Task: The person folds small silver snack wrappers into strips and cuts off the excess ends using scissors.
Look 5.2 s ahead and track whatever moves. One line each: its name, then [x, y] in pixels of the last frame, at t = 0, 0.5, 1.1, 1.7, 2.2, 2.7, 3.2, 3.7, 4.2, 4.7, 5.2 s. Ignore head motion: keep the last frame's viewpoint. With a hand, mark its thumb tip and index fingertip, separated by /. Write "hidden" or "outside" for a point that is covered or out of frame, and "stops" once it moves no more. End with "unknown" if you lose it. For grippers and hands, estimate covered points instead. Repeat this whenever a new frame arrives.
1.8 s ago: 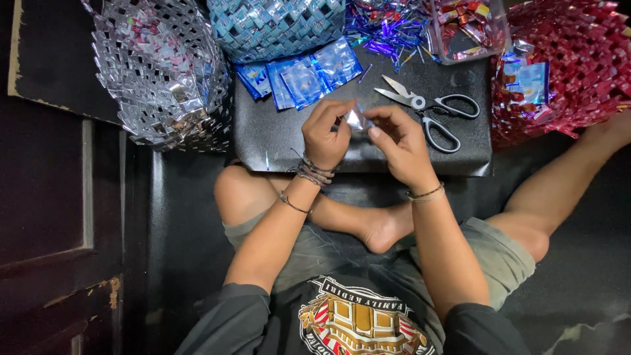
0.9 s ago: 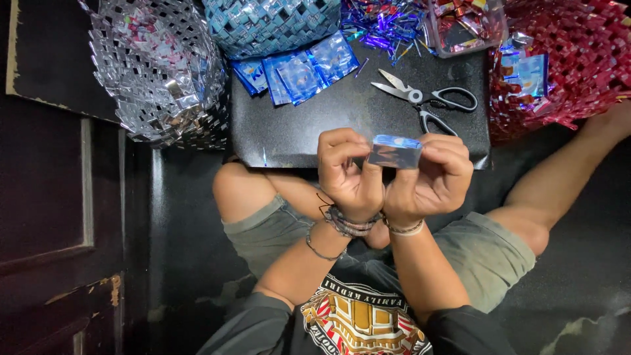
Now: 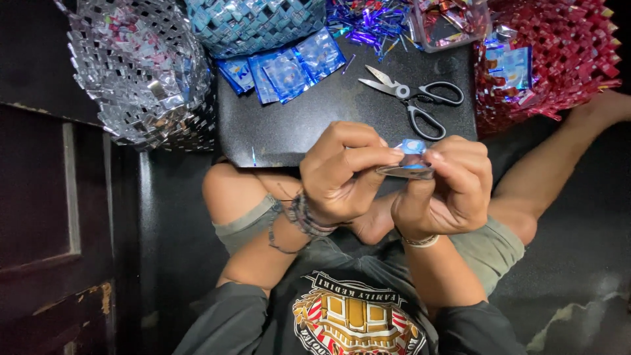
small silver and blue snack wrapper: [407, 163] [406, 193] [390, 176] [373, 148] [373, 140] [381, 140] [381, 137] [385, 119] [378, 124] [383, 119] [385, 114]
left hand: [395, 157]/[398, 154] [369, 201]/[386, 192] [363, 177]/[361, 175] [354, 154]/[356, 152] [353, 152]/[355, 142] [366, 145]/[369, 139] [374, 144]/[368, 140] [360, 124]/[358, 123] [367, 133]/[376, 122] [367, 118]/[361, 120] [366, 120]/[366, 117]
right hand: [424, 153]/[430, 156] [415, 198]/[427, 193] [429, 194]/[423, 185] [392, 159]/[395, 138] [400, 152]/[398, 143] [393, 150]/[385, 138] [390, 147]/[391, 144] [434, 117]/[417, 100] [397, 129]/[396, 119] [402, 123]/[403, 120] [404, 112]/[405, 114]

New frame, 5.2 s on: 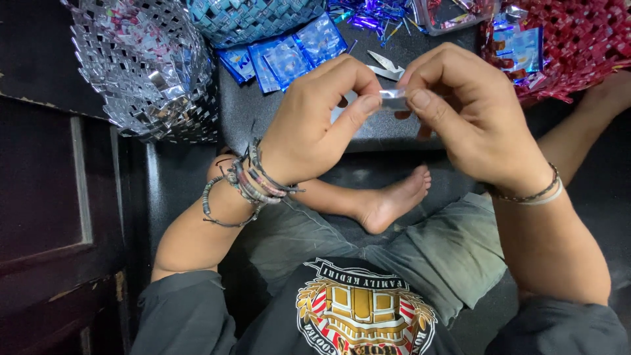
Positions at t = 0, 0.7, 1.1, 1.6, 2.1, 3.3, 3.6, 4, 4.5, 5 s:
small silver and blue snack wrapper: [392, 98] [376, 84] [383, 87] [366, 123] [356, 109] [376, 104] [374, 102] [377, 108] [384, 115] [383, 116]
left hand: [373, 104]/[373, 101] [382, 115]/[375, 100] [371, 111]/[377, 82] [343, 110]/[344, 101] [355, 115]/[360, 97] [362, 110]/[363, 103] [358, 104]/[356, 89] [360, 110]/[361, 101] [367, 122]/[368, 110] [373, 128]/[373, 113]
right hand: [413, 96]/[414, 98] [382, 129]/[380, 82] [405, 118]/[403, 95] [376, 132]/[368, 102] [367, 116]/[365, 111] [394, 107]/[396, 102] [401, 110]/[396, 95] [386, 116]/[389, 101] [391, 126]/[391, 110] [408, 114]/[397, 93]

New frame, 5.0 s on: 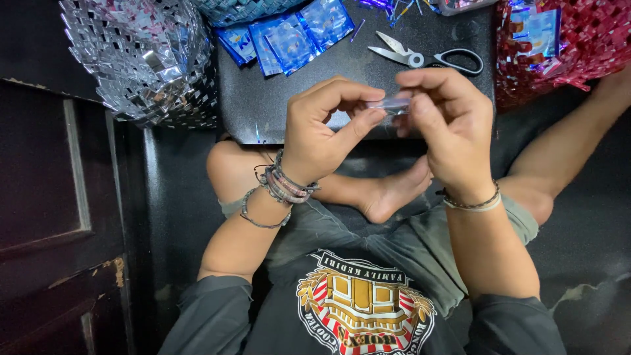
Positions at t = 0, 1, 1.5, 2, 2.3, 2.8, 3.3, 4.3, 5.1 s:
left hand: [379, 117]/[380, 100] [385, 116]/[376, 106] [400, 125]/[401, 116] [385, 113]/[387, 100] [388, 120]/[389, 107] [385, 124]/[379, 120] [385, 115]/[383, 95] [373, 108]/[374, 105] [382, 114]/[381, 79]
right hand: [417, 102]/[406, 78] [416, 96]/[427, 65] [413, 108]/[412, 86] [412, 118]/[411, 92] [410, 117]/[411, 104] [414, 122]/[418, 121] [421, 107]/[427, 89] [431, 105]/[441, 89] [408, 119]/[409, 91]

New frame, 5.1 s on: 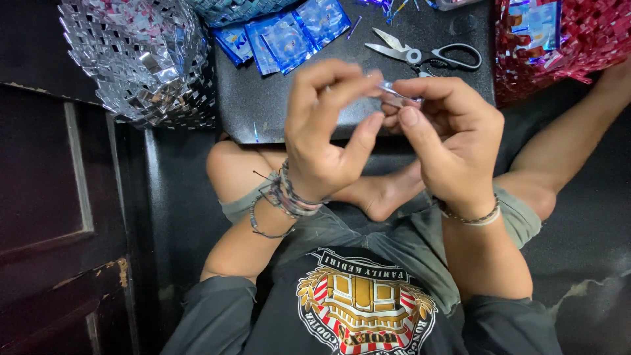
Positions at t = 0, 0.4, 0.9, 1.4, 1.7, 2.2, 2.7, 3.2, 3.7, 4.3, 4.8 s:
small silver and blue snack wrapper: [396, 95] [396, 104] [393, 102] [395, 93] [400, 94] [394, 92] [383, 81] [383, 96] [380, 97] [378, 106] [385, 109]
left hand: [378, 112]/[375, 76] [385, 115]/[388, 110] [379, 109]/[385, 73] [383, 105]/[382, 103] [377, 108]/[380, 103] [367, 110]/[372, 89] [377, 113]/[379, 96] [367, 105]/[364, 76] [369, 107]/[369, 94] [366, 111]/[362, 108] [370, 117]/[376, 112]
right hand: [404, 116]/[404, 88] [404, 114]/[408, 106] [414, 106]/[440, 88] [397, 105]/[401, 91] [415, 92]/[413, 94] [425, 82]/[405, 85] [380, 125]/[381, 80] [406, 98]/[394, 86] [399, 107]/[400, 93] [391, 116]/[390, 107] [392, 118]/[391, 108]

